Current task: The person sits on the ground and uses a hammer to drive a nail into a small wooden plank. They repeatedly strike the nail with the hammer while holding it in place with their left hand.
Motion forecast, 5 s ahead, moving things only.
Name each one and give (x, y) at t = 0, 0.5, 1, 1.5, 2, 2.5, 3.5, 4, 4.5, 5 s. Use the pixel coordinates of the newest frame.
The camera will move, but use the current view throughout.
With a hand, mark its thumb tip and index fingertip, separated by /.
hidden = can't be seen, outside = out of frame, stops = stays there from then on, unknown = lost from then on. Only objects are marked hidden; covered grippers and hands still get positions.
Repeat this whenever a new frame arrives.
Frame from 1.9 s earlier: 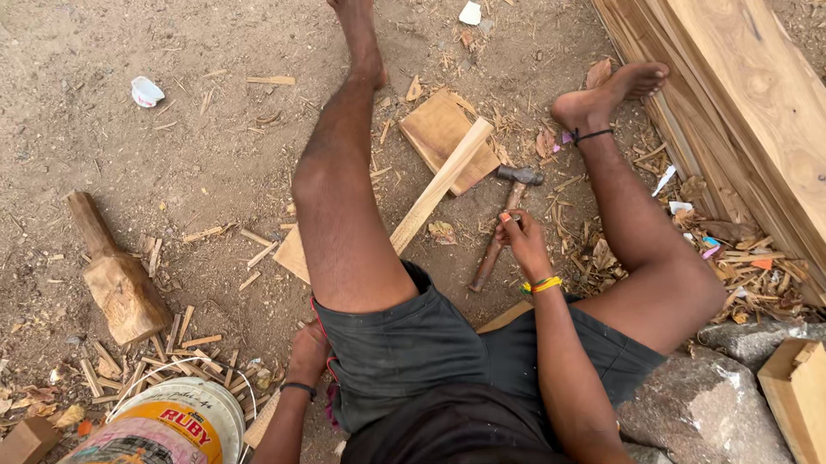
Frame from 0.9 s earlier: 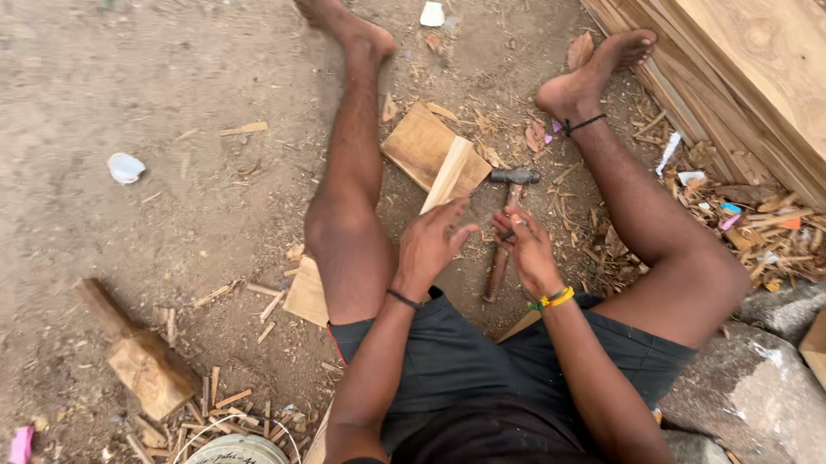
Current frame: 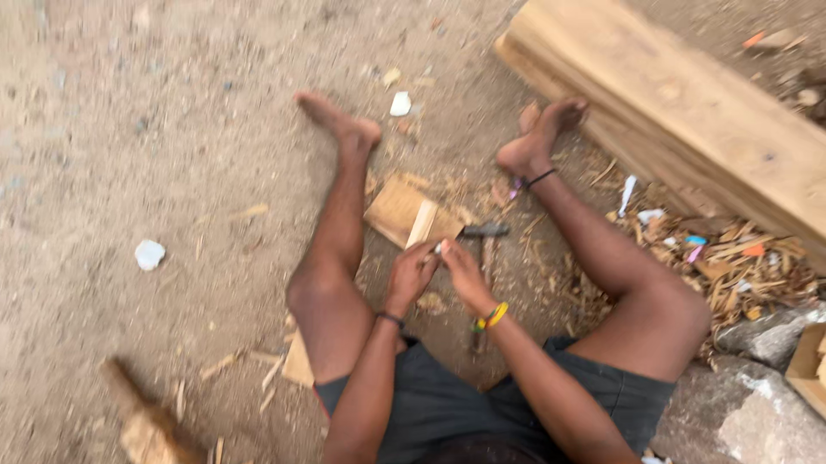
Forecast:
hammer with wooden handle: (488, 264) (488, 284) (488, 277) (493, 276) (492, 278) (526, 239) (535, 196) (635, 190) (530, 210) (676, 223)
large metal nail: (436, 250) (420, 238) (408, 214) (416, 207) (400, 199) (424, 200) (424, 203) (432, 202) (429, 203) (438, 206)
left hand: (436, 257)/(437, 240) (425, 241)/(425, 230) (415, 215)/(414, 206) (419, 208)/(414, 198) (408, 203)/(411, 195) (426, 204)/(425, 194) (425, 207)/(427, 198) (434, 208)/(434, 195) (432, 207)/(433, 195) (439, 210)/(440, 198)
right hand: (448, 248)/(438, 244) (475, 283)/(495, 279) (477, 266)/(476, 272) (477, 267)/(479, 269) (479, 269)/(479, 272) (497, 250)/(503, 248) (494, 222)/(503, 214) (519, 216)/(536, 206) (490, 229)/(503, 229) (567, 221)/(582, 208)

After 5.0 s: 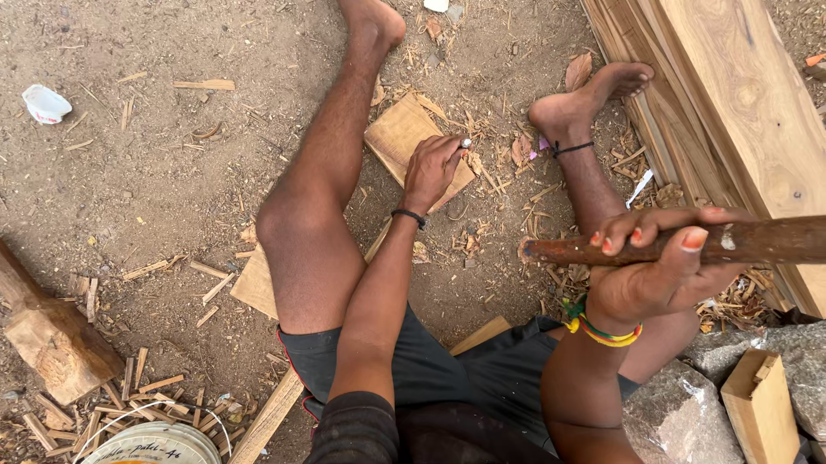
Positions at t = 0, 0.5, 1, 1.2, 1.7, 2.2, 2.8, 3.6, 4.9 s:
hammer with wooden handle: (749, 241) (524, 176) (508, 250) (547, 221) (528, 230) (717, 219) (545, 174) (511, 187) (585, 187)
large metal nail: (462, 146) (465, 148) (465, 145) (455, 138) (448, 139) (455, 144) (452, 141) (458, 143) (442, 142)
right hand: (685, 230)/(696, 215) (515, 205)/(528, 208) (495, 239)/(502, 241) (523, 224)/(527, 222) (509, 258)/(511, 254) (592, 229)/(621, 224) (522, 224)/(540, 226) (517, 224)/(536, 221) (545, 228)/(557, 229)

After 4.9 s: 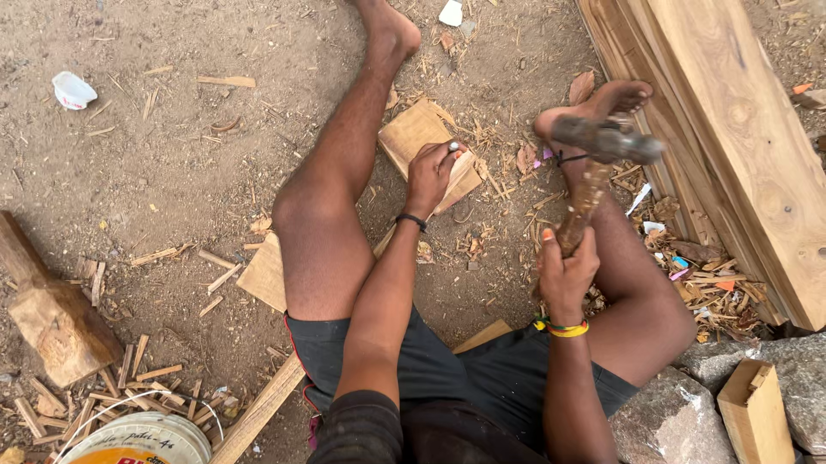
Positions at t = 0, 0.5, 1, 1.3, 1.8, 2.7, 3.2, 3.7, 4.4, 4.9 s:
hammer with wooden handle: (587, 193) (714, 259) (515, 181) (697, 253) (523, 194) (677, 213) (606, 193) (704, 236) (678, 231) (563, 206)
large metal nail: (452, 148) (458, 150) (459, 152) (460, 158) (471, 160) (468, 159) (454, 150) (459, 155) (458, 160) (464, 160)
right hand: (548, 231)/(559, 232) (624, 240)/(642, 235) (509, 226)/(523, 223) (594, 235)/(606, 234) (527, 225)/(543, 224) (578, 221)/(592, 221) (555, 224)/(565, 225) (609, 223)/(621, 220) (584, 239)/(595, 238) (537, 227)/(550, 226)

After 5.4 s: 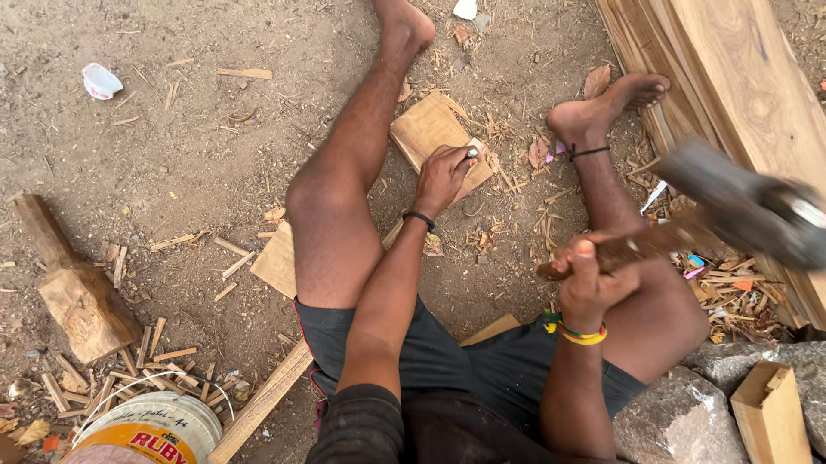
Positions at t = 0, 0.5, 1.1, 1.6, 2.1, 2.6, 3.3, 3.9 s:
hammer with wooden handle: (678, 235) (584, 194) (500, 234) (497, 245) (495, 244) (487, 245) (518, 218) (567, 208)
large metal nail: (469, 155) (475, 157) (467, 151) (446, 172) (441, 181) (442, 173) (446, 154) (454, 159)
left hand: (471, 161)/(474, 153) (472, 163)/(476, 153) (468, 157)/(470, 147) (446, 177)/(445, 168) (442, 187)/(443, 176) (444, 179)/(446, 169) (452, 162)/(452, 151) (454, 166)/(456, 154)
right hand: (584, 241)/(591, 239) (548, 223)/(561, 224) (492, 250)/(497, 251) (493, 253)/(487, 262) (494, 258)/(490, 266) (483, 257)/(482, 260) (497, 263)/(510, 260) (520, 258)/(533, 259)

